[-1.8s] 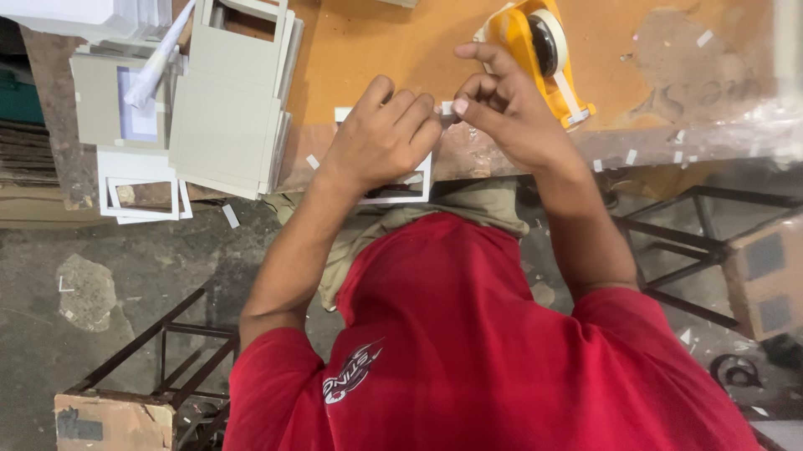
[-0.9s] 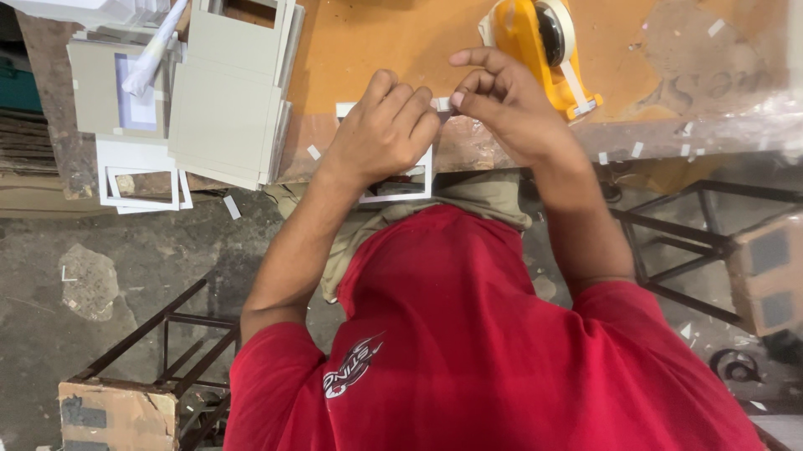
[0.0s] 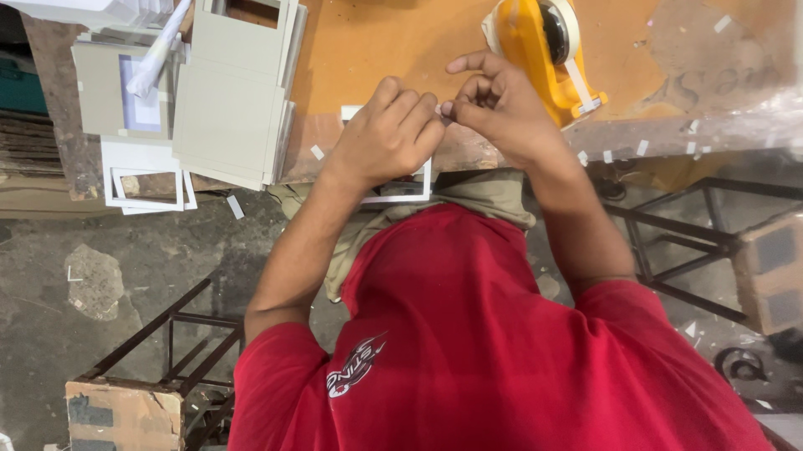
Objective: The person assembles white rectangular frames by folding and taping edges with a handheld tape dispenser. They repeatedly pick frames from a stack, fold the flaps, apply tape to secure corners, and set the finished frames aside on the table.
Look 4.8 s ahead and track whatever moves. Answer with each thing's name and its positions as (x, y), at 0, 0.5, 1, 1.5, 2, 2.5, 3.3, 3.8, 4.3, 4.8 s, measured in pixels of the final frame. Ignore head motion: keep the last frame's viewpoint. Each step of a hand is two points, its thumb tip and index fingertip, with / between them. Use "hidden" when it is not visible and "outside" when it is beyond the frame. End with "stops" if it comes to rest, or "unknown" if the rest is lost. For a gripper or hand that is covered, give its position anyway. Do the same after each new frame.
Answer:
small piece of white tape: (439, 110) (431, 89) (377, 57) (381, 48) (384, 55) (386, 53) (382, 49) (380, 47) (376, 46) (368, 39)
left hand: (435, 116)/(427, 121) (403, 111)/(398, 109) (369, 70)/(364, 46) (369, 64)/(368, 56) (372, 71)/(368, 65) (372, 68)/(371, 61) (369, 64)/(368, 54) (365, 62)/(367, 51) (359, 66)/(361, 53) (350, 63)/(351, 51)
right hand: (448, 107)/(447, 69) (481, 80)/(500, 67) (460, 97)/(464, 95) (469, 105)/(479, 92) (474, 108)/(485, 95) (473, 107)/(483, 93) (472, 103)/(487, 84) (471, 103)/(484, 87) (705, 134)/(772, 135) (669, 102)/(757, 102)

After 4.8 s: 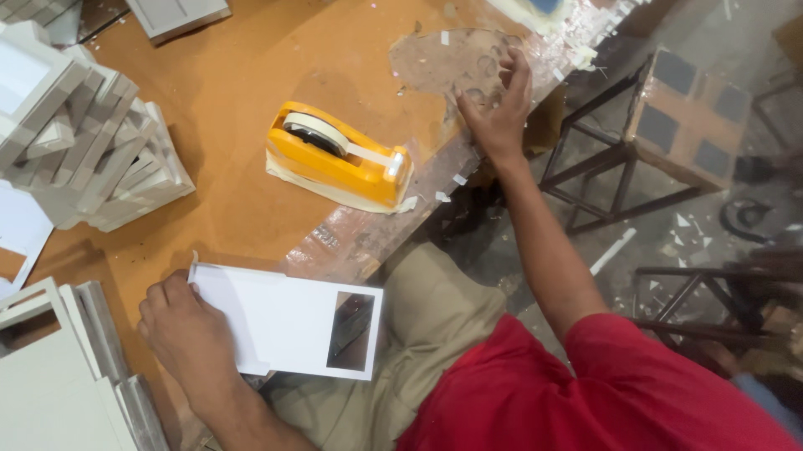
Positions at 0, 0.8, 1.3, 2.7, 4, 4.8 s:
right hand: (461, 94)/(511, 47) (459, 95)/(492, 51) (461, 97)/(491, 58) (462, 100)/(484, 65) (460, 93)/(475, 69) (460, 99)/(471, 88)

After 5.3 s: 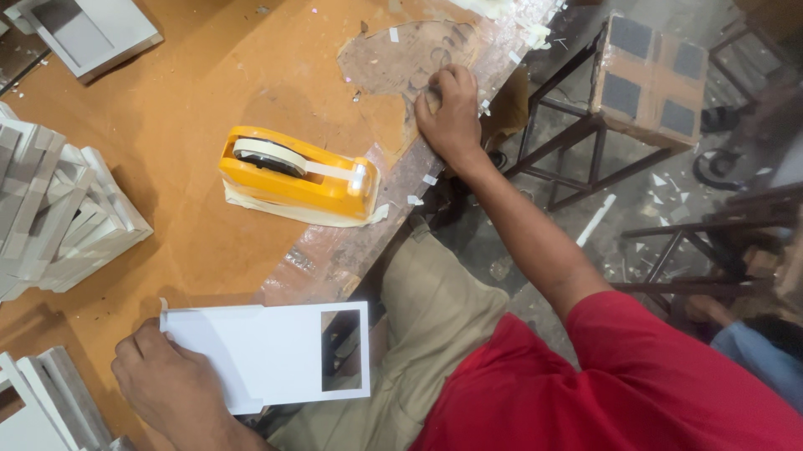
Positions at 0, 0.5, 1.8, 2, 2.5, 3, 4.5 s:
white cardboard frame with window: (266, 355) (265, 352) (268, 351) (271, 348) (279, 325) (278, 324) (241, 330)
small piece of white tape: (163, 306) (163, 302) (166, 302) (168, 300) (183, 278) (180, 278) (143, 307)
left hand: (165, 343)/(157, 331) (165, 339)/(157, 326) (170, 334)/(161, 324) (173, 333)/(163, 320) (185, 308)/(178, 294) (181, 308)/(173, 290) (153, 327)/(138, 315)
right hand: (422, 95)/(433, 84) (423, 94)/(434, 82) (428, 94)/(436, 86) (430, 94)/(437, 87) (442, 85)/(452, 86) (451, 83)/(458, 81) (173, 305)/(168, 298)

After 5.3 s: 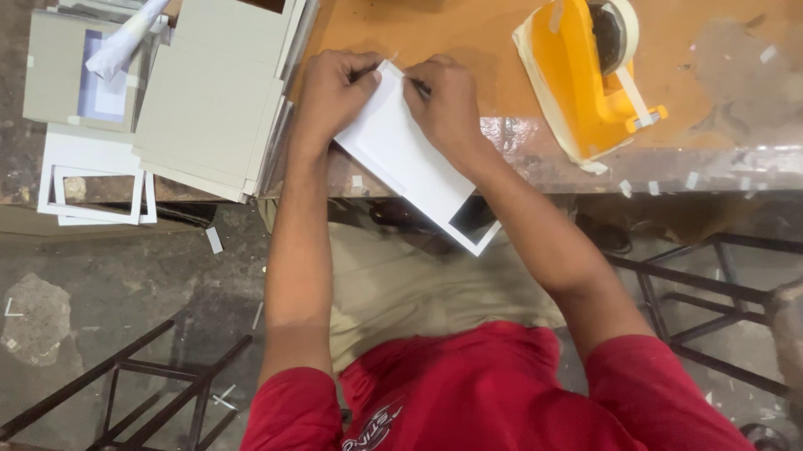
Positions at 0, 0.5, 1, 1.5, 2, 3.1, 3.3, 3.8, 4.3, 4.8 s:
white cardboard frame with window: (414, 153) (415, 155) (426, 155) (429, 156) (427, 159) (442, 158) (447, 156) stops
small piece of white tape: (390, 59) (390, 60) (394, 61) (397, 59) (396, 61) (391, 80) (398, 83) (402, 80) hidden hidden
left hand: (376, 76)/(377, 54) (378, 76)/(379, 55) (382, 79)/(385, 60) (384, 79)/(388, 59) (384, 83)/(388, 63) (382, 89)/(386, 73) (389, 87)/(394, 69) (391, 86)/(400, 75) stops
right hand: (408, 81)/(405, 73) (407, 88)/(405, 78) (408, 82)/(408, 74) (411, 79)/(412, 74) (409, 84)/(410, 82) (407, 94)/(402, 86) (405, 96)/(403, 87) (410, 88)/(418, 74) (519, 84)/(531, 71) (649, 110)/(650, 118)

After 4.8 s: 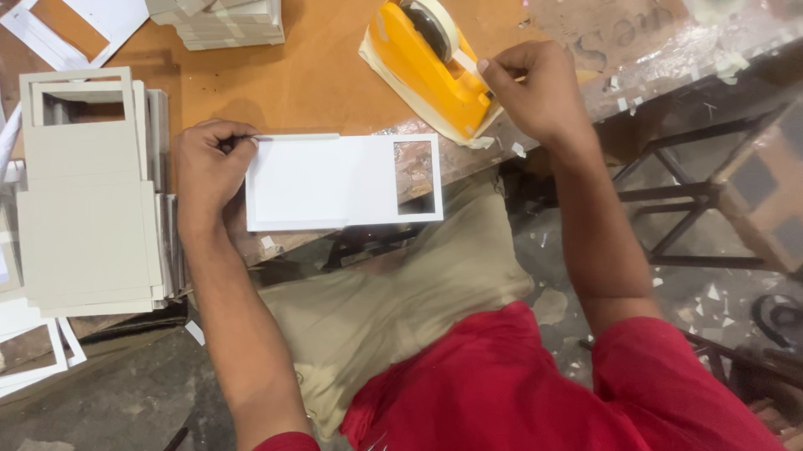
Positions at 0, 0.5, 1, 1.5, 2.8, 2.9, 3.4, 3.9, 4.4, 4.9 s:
white cardboard frame with window: (343, 182) (344, 181) (347, 182) (337, 184) (301, 115) (303, 119) (322, 151) (257, 204) (274, 221) (295, 239)
small piece of white tape: hidden hidden (510, 109) (517, 139) (363, 60) (362, 59) (370, 53) (384, 104) (343, 162) (328, 183)
left hand: (248, 144)/(254, 131) (247, 144)/(253, 132) (250, 143)/(254, 133) (239, 157)/(234, 152) (262, 147)/(255, 119) (268, 141)/(262, 117) (287, 147)/(259, 114) (182, 192)/(178, 171) (270, 182)/(281, 166) (290, 204)/(291, 187)
right hand: (485, 66)/(493, 70) (494, 75)/(502, 81) (512, 114)/(513, 118) (484, 171)/(522, 139) (330, 127)/(370, 58) (331, 124)/(367, 55) (333, 113)/(370, 51) (374, 114)/(379, 103) (344, 166)/(338, 77) (338, 176)/(324, 73)

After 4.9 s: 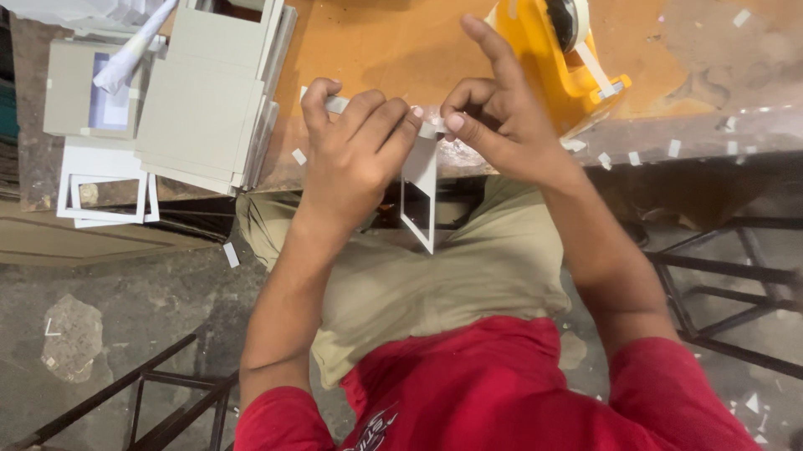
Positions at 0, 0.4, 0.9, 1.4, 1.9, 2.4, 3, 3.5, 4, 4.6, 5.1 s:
left hand: (404, 129)/(412, 114) (417, 141)/(415, 127) (411, 143)/(416, 131) (418, 143)/(414, 134) (418, 139)/(416, 132) (420, 137)/(418, 136) (421, 135)/(418, 134) (421, 139)/(419, 138) (416, 142)/(418, 142) (413, 152)/(418, 151) (413, 152)/(415, 154)
right hand: (449, 123)/(475, 25) (447, 140)/(479, 34) (442, 140)/(463, 35) (440, 138)/(459, 44) (443, 138)/(456, 48) (441, 136)/(456, 55) (447, 142)/(457, 59) (445, 144)/(455, 61) (444, 143)/(453, 62) (442, 150)/(451, 67) (439, 140)/(455, 79)

